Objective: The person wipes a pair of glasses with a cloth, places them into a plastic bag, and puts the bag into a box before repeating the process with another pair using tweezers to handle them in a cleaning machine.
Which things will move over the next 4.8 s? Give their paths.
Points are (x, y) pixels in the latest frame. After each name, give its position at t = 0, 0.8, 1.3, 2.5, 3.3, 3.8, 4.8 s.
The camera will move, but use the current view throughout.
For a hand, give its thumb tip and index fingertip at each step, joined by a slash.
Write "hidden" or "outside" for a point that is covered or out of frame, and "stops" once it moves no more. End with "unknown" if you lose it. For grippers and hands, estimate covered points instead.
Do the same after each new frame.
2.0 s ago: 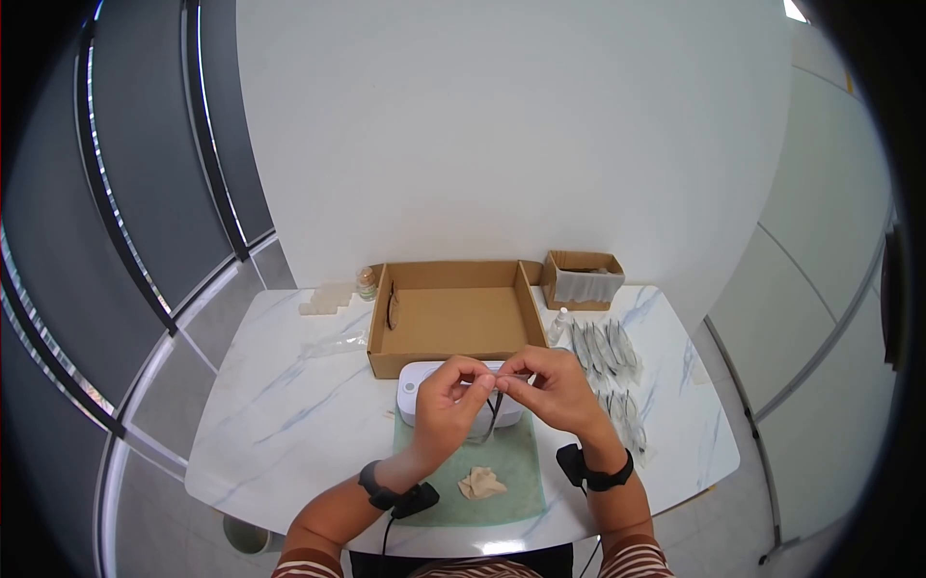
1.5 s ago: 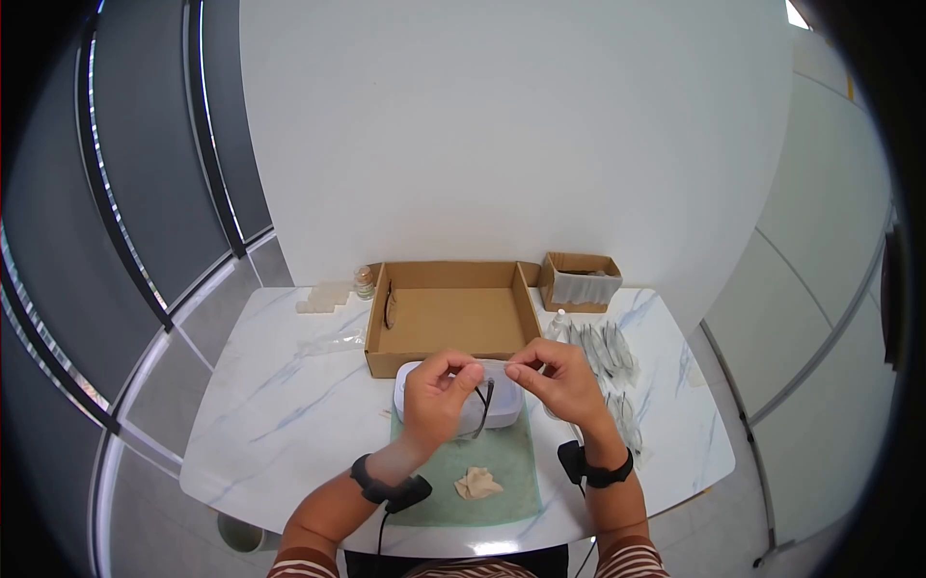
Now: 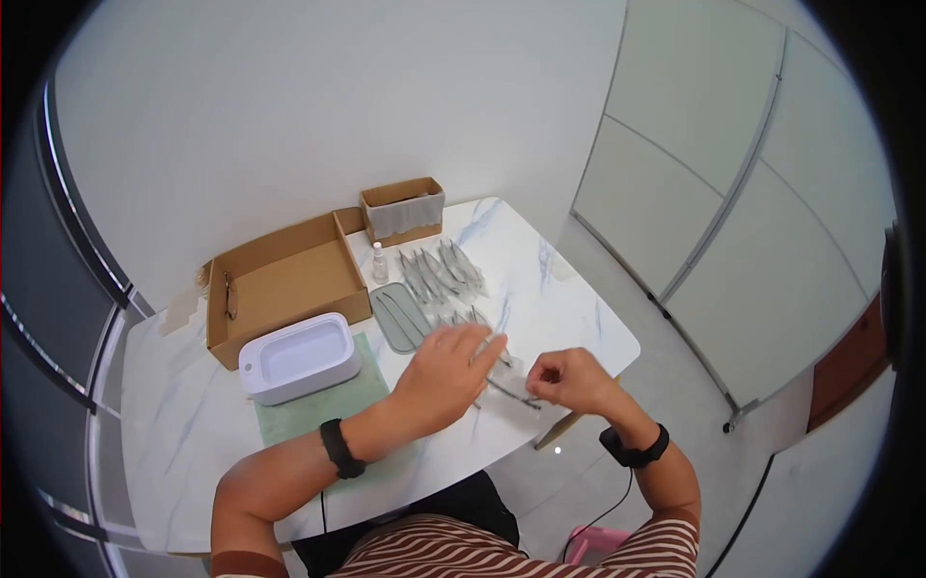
black glasses packed in a clear bag: (509, 390) (504, 331) (499, 335) hidden (497, 328) stops
clear plastic bag: hidden hidden hidden (191, 347) (175, 345) (238, 351) (245, 331)
left hand: (478, 387)/(493, 362) (530, 416)/(536, 389) (525, 423)/(530, 399) (185, 345)/(180, 344) (180, 360)/(173, 343) (249, 367)/(241, 336) (265, 341)/(250, 304)
right hand: (530, 388)/(534, 386) (524, 332)/(529, 331) (507, 338)/(522, 340) (215, 401)/(213, 396) (198, 400)/(191, 387) (253, 367)/(247, 344) (261, 338)/(259, 334)

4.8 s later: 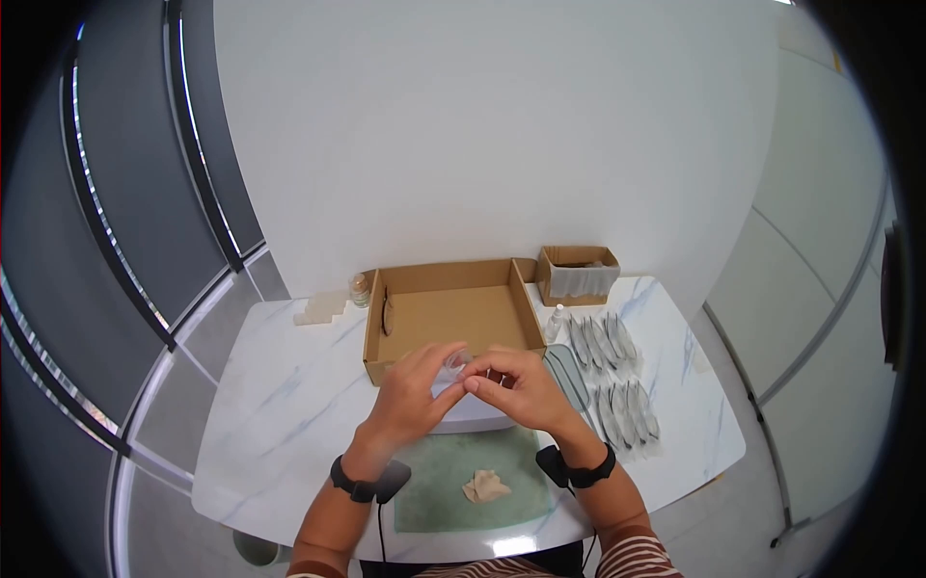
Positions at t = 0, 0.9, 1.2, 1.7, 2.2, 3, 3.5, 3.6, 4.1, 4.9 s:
black-framed glasses: (385, 311) hidden hidden (428, 306) (480, 347) (487, 371) (488, 368) (487, 368) (481, 384) (485, 425)
clear plastic bag: (453, 371) (305, 305) (308, 307) (333, 311) (414, 346) (450, 366) (458, 359) (458, 360) (470, 377) (481, 421)
left hand: (465, 383)/(461, 344) (308, 304)/(306, 292) (312, 305)/(306, 292) (345, 310)/(332, 296) (425, 350)/(409, 323) (438, 374)/(449, 350) (465, 384)/(460, 342) (463, 383)/(457, 344) (483, 393)/(476, 362) (484, 387)/(482, 387)
right hand: (468, 382)/(462, 376) (406, 322)/(416, 319) (405, 329)/(406, 323) (459, 301)/(468, 312) (533, 342)/(527, 342) (527, 357)/(526, 358) (532, 351)/(530, 351) (533, 350)/(531, 350) (508, 361)/(510, 360) (496, 374)/(503, 373)

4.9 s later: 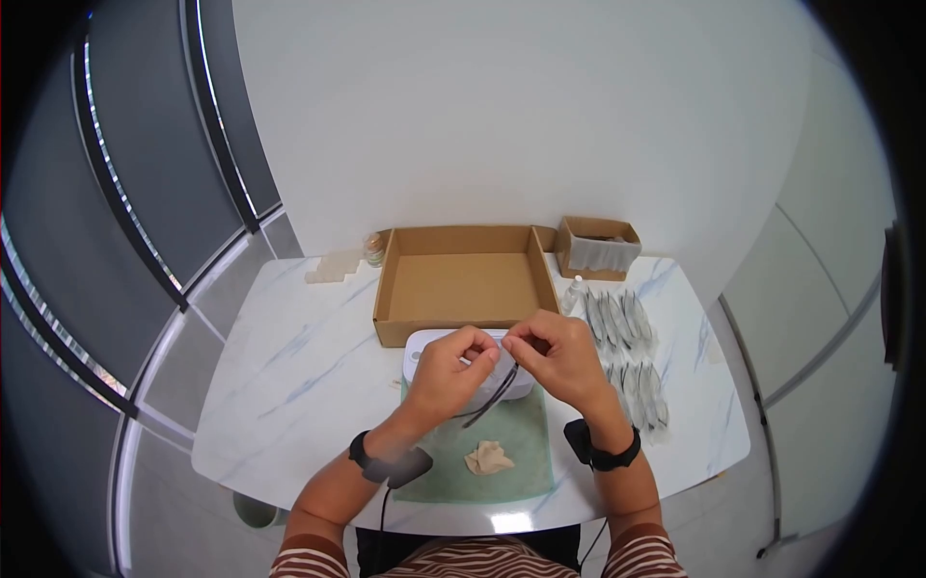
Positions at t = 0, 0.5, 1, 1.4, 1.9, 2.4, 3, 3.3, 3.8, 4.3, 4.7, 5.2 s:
black-framed glasses: (493, 393) (486, 369) (497, 379) (494, 388) (552, 406) (661, 418) (699, 387) (676, 392) stops
clear plastic bag: (489, 389) (489, 366) (494, 376) (492, 387) (550, 398) (666, 419) (701, 388) (677, 394) (669, 401) stops
left hand: (495, 353)/(493, 353) (474, 336)/(477, 335) (483, 346)/(483, 336) (489, 350)/(488, 344) (546, 409)/(549, 385) (634, 429)/(643, 407) (682, 452)/(695, 436) (664, 463)/(667, 453) (658, 465)/(663, 456) (661, 482)/(662, 472) (543, 393)/(532, 412) (336, 322)/(326, 353)
right hand: (508, 340)/(515, 339) (514, 330)/(515, 320) (509, 346)/(514, 343) (501, 355)/(505, 351) (585, 369)/(579, 367) (685, 434)/(695, 407) (710, 409)/(714, 413) (689, 410)/(690, 413) (677, 413)/(680, 414) (683, 398)/(697, 402) (659, 362)/(678, 387) (575, 316)/(596, 339)

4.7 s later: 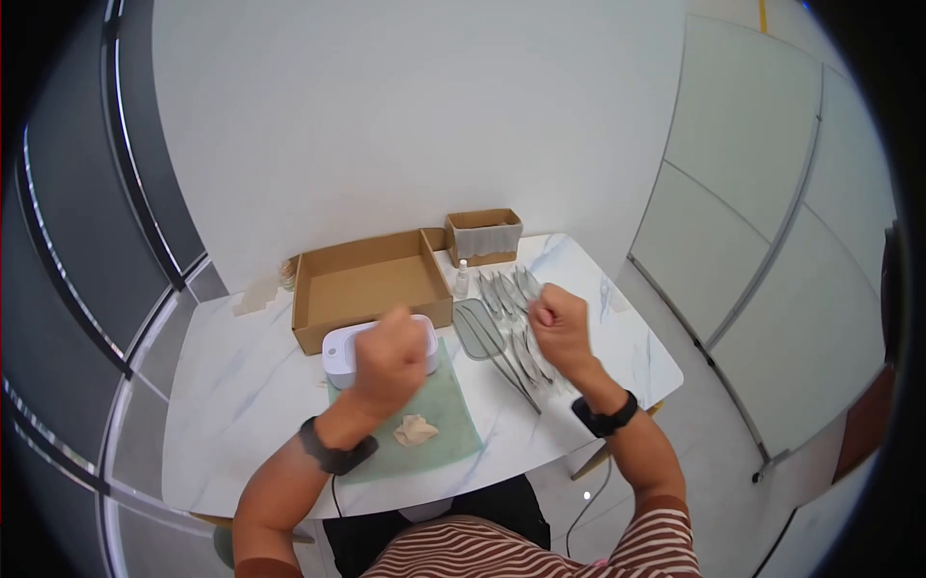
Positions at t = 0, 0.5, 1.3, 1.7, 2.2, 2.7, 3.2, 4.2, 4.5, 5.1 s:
left hand: (420, 337)/(412, 351) (260, 331)/(256, 358) (261, 351)/(254, 372) (267, 355)/(258, 374) (276, 357)/(267, 374) (277, 352)/(268, 371) (274, 348)/(268, 372) (308, 320)/(319, 347) (434, 266)/(435, 269) (528, 284)/(536, 281)
right hand: (531, 303)/(553, 319) (455, 288)/(478, 302) (495, 294)/(492, 320) (502, 302)/(498, 324) (496, 316)/(500, 324) (491, 320)/(498, 326) (489, 322)/(495, 326) (438, 329)/(428, 329) (473, 287)/(464, 291) (546, 288)/(557, 287)

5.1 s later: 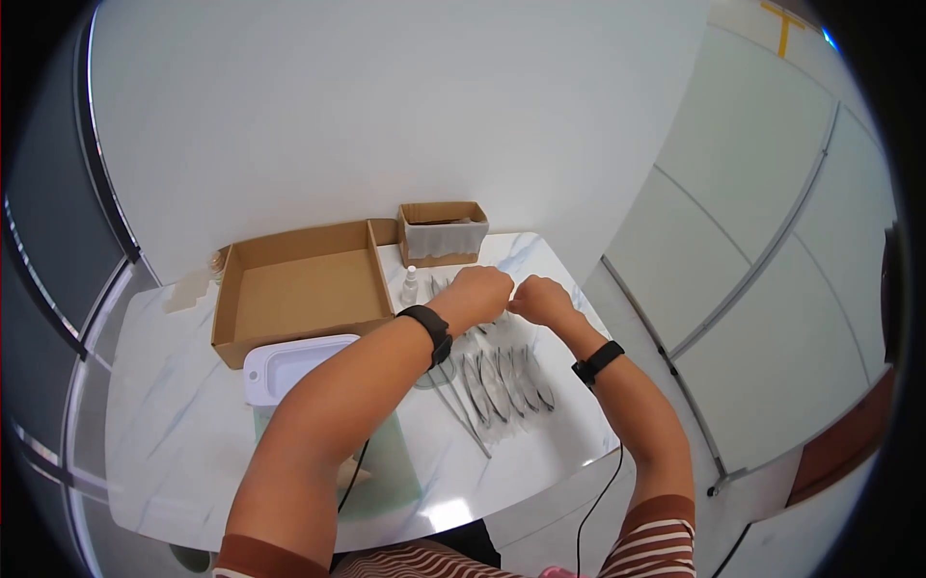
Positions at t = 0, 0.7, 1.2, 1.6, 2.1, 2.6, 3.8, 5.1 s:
black-framed glasses: hidden (511, 273) (315, 323) (220, 373) (230, 374) (238, 408) (272, 426) (246, 377)
clear plastic bag: hidden (516, 270) (320, 309) (230, 362) (237, 361) (245, 400) (278, 428) (259, 361)
left hand: (487, 302)/(497, 299) (490, 267)/(489, 267) (262, 311)/(283, 318) (180, 373)/(195, 375) (190, 363)/(196, 345) (198, 395)/(207, 392) (249, 416)/(250, 410) (197, 357)/(207, 338)
right hand: (509, 305)/(522, 304) (537, 284)/(535, 292) (352, 349)/(359, 359) (268, 386)/(270, 381) (266, 378)/(269, 377) (270, 403)/(275, 408) (266, 415)/(278, 416) (293, 347)/(287, 351)

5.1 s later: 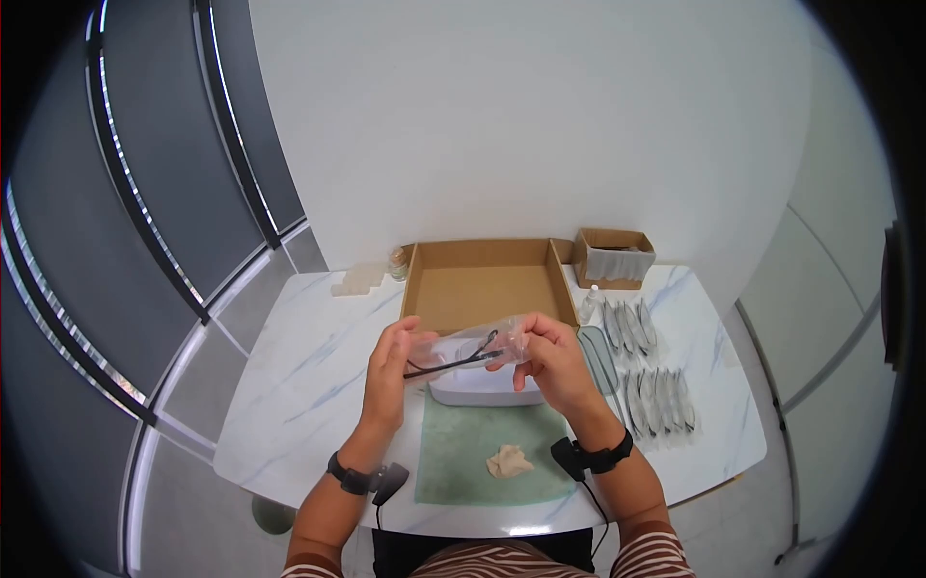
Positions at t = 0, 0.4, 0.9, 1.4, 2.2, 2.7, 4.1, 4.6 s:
black-framed glasses: (454, 360) (466, 324) (458, 324) (472, 316) (495, 357) (498, 366) stops
clear plastic bag: (464, 348) (472, 319) (467, 319) (470, 311) (390, 293) (395, 295) (370, 313) (371, 326)
left hand: (409, 334)/(416, 320) (417, 292)/(421, 293) (411, 295)/(413, 296) (410, 291)/(421, 296) (326, 276)/(337, 278) (329, 275)/(340, 277) (345, 293)/(347, 299) (332, 302)/(323, 305)
right hand: (519, 336)/(510, 340) (523, 325)/(534, 315) (508, 333)/(501, 321) (520, 328)/(519, 320) (534, 350)/(536, 341) (540, 349)/(544, 343) (371, 302)/(373, 302) (408, 289)/(411, 283)

